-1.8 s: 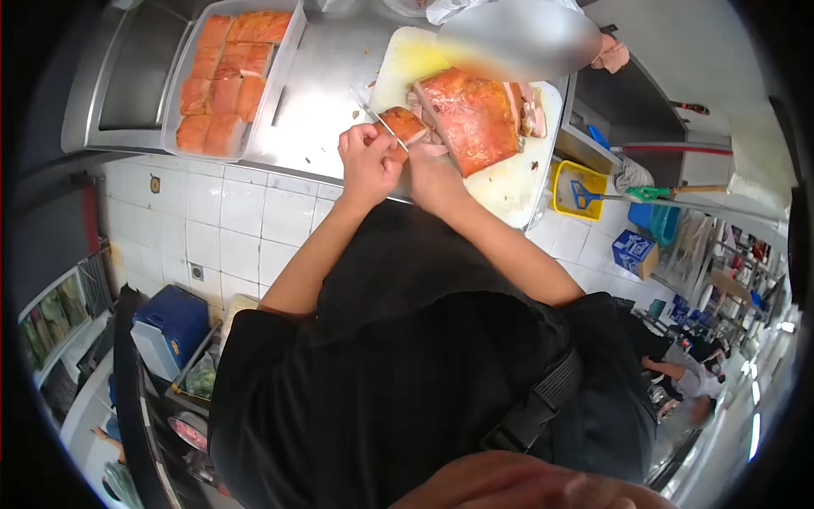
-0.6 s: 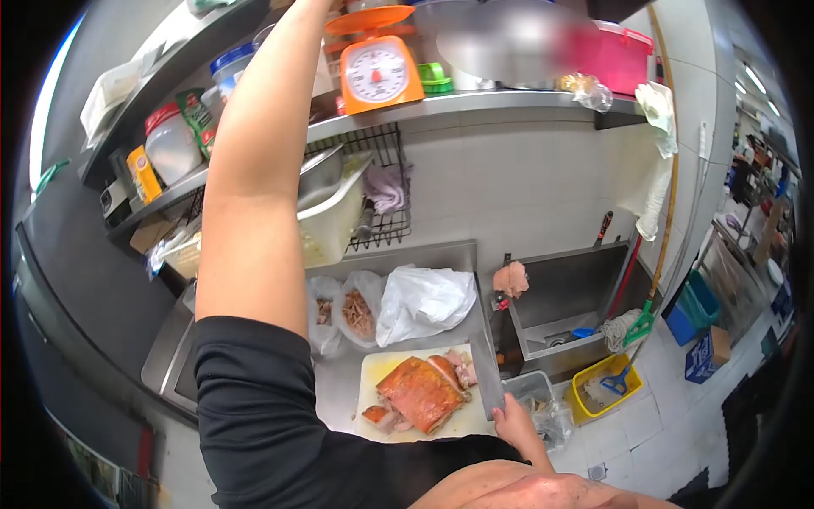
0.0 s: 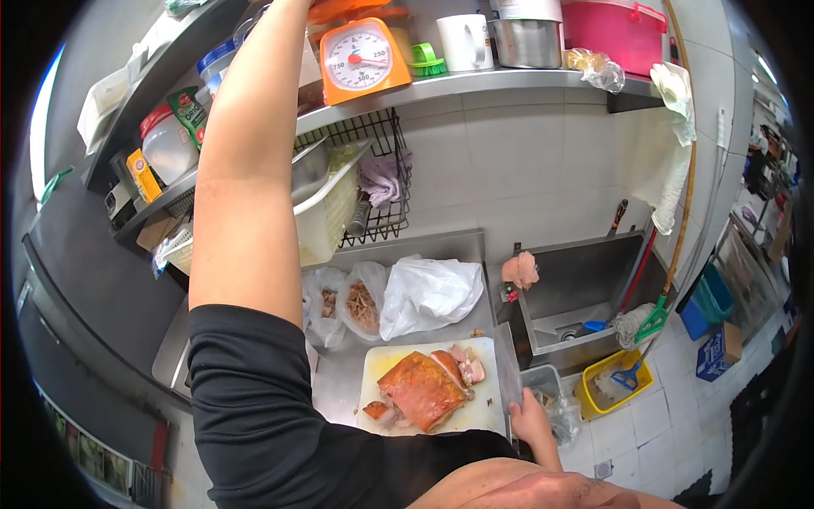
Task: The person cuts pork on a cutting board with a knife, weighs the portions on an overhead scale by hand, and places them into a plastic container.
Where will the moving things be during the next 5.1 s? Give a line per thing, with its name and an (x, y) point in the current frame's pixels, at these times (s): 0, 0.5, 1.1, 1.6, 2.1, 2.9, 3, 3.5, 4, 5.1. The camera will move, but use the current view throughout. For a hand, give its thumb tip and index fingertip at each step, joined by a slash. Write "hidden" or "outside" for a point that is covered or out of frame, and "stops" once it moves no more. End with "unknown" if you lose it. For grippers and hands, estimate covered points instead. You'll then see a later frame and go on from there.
steel cleaver: (509, 368) (509, 374) (449, 386) (395, 413) (368, 432) (366, 426) (366, 425) (366, 418) (364, 423) (445, 377)
small roast pork block: hidden hidden (317, 292) (363, 436) (361, 436) (364, 433) (364, 433) (365, 437) (366, 440) (250, 63)
left hand: outside outside (254, 295)/(275, 264) (373, 444)/(351, 431) (364, 435)/(362, 427) (365, 437)/(363, 428) (365, 437)/(364, 428) (374, 449)/(358, 430) (373, 451)/(360, 432) (230, 57)/(215, 24)
right hand: (513, 407)/(522, 397) (511, 411)/(520, 401) (470, 419)/(475, 407) (418, 438)/(421, 429) (402, 456)/(398, 447) (399, 451)/(395, 443) (395, 447)/(391, 438) (399, 440)/(395, 430) (395, 447)/(391, 440) (460, 415)/(465, 402)

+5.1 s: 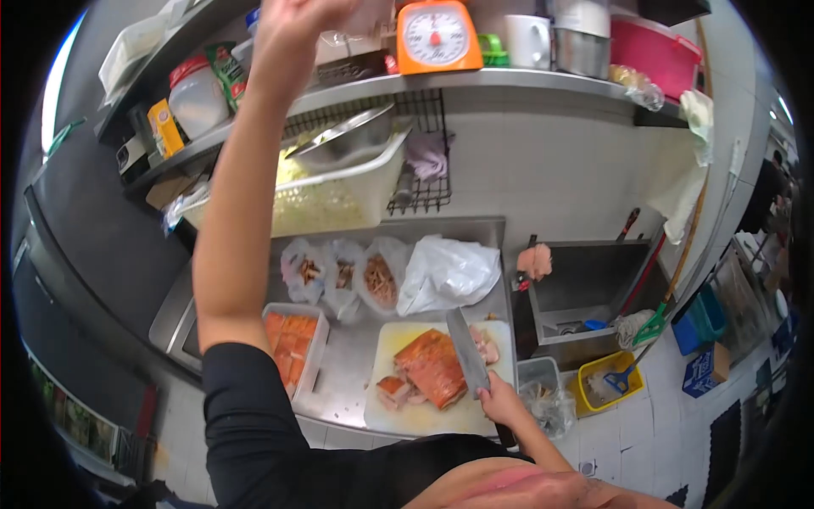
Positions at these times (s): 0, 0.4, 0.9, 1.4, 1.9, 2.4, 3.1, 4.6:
steel cleaver: (468, 354) (523, 353) (518, 343) (515, 352) (505, 357) (423, 383) (377, 393) (379, 390)
small roast pork block: (356, 13) outside hidden hidden hidden (371, 405) (374, 408) (376, 411)
left hand: (343, 0)/outside outside outside outside (313, 41)/(330, 36) (359, 393)/(366, 403) (367, 405)/(364, 396) (391, 419)/(367, 400)
right hand: (480, 392)/(485, 380) (525, 392)/(532, 383) (522, 379)/(529, 373) (517, 386)/(523, 380) (506, 389)/(511, 378) (448, 411)/(449, 399) (414, 420)/(411, 412) (405, 410)/(403, 401)

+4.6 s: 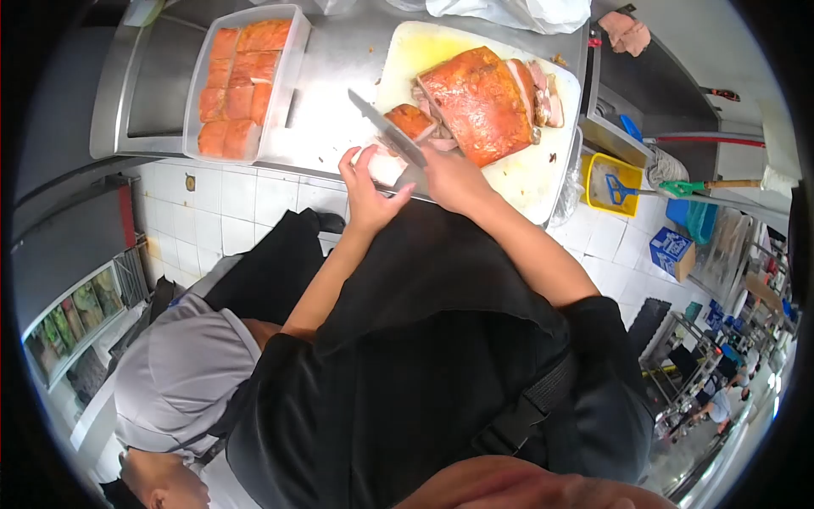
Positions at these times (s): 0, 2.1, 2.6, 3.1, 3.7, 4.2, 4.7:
steel cleaver: (392, 131) hidden hidden (600, 135) (413, 140) (401, 171) (382, 152)

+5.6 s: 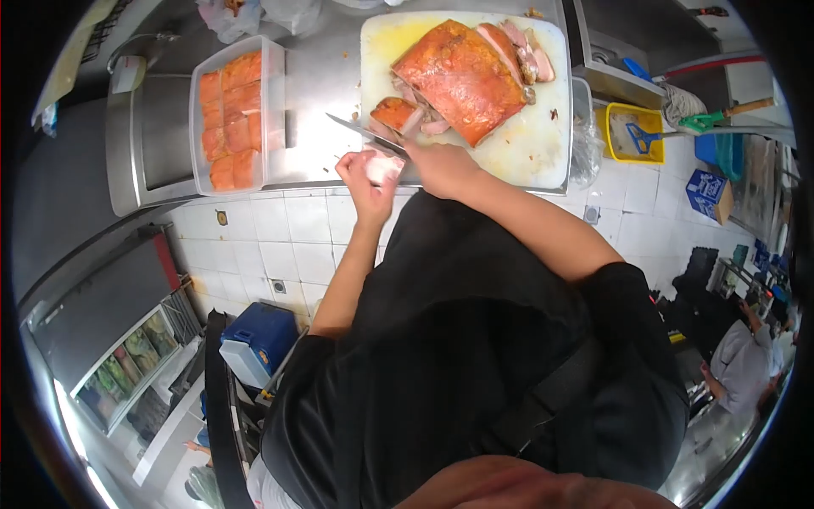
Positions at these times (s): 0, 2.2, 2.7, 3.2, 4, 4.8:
steel cleaver: (371, 136) hidden hidden (552, 88) (442, 94) (428, 102)
small roast pork block: (382, 167) hidden hidden hidden (215, 167) (245, 166)

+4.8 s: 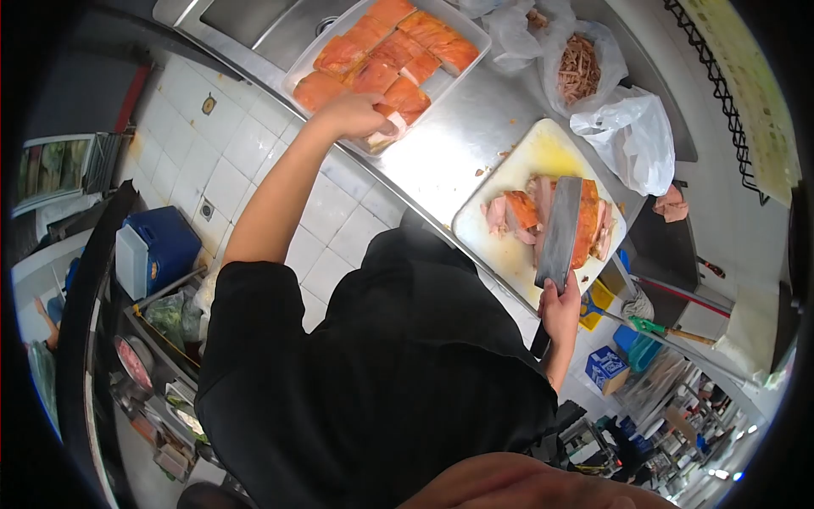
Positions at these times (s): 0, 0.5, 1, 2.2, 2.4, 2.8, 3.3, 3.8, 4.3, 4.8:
steel cleaver: (560, 234) (560, 230) (558, 251) (583, 260) (585, 273) (588, 271) (604, 277) (617, 302) (611, 291) (523, 259)
small roast pork block: (385, 127) (392, 8) (419, 1) (472, 36) stops
small roast pork block: (520, 211) (520, 211) (520, 211) (524, 215) (521, 213) (566, 184) hidden hidden hidden hidden
left hand: (390, 131)/(380, 105) (396, 20)/outside (434, 15)/outside (521, 227)/(535, 199) (517, 232)/(531, 202) (570, 192)/(585, 178) unknown
right hand: (548, 280)/(552, 271) (549, 280)/(553, 271) (541, 295)/(546, 295) (562, 301)/(568, 299) (561, 312)/(566, 310) (567, 312)/(574, 306) (581, 317)/(588, 306) (587, 333)/(593, 323) (585, 326)/(591, 314) (530, 296)/(529, 282)

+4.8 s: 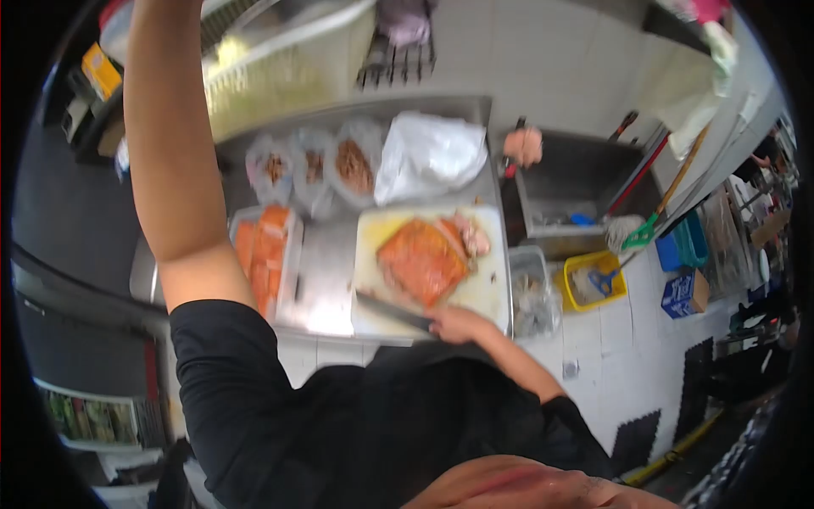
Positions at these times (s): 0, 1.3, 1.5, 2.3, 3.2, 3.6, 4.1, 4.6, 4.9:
steel cleaver: (397, 312) (380, 293) (384, 296) (392, 272) (549, 259) (536, 256) (519, 253) (500, 250) (420, 272)
small roast pork block: hidden (378, 303) (378, 303) (369, 280) hidden hidden hidden hidden (387, 304)
right hand: (430, 331)/(426, 322) (416, 329)/(414, 321) (413, 329)/(411, 320) (425, 310)/(428, 302) (537, 309)/(539, 301) unknown

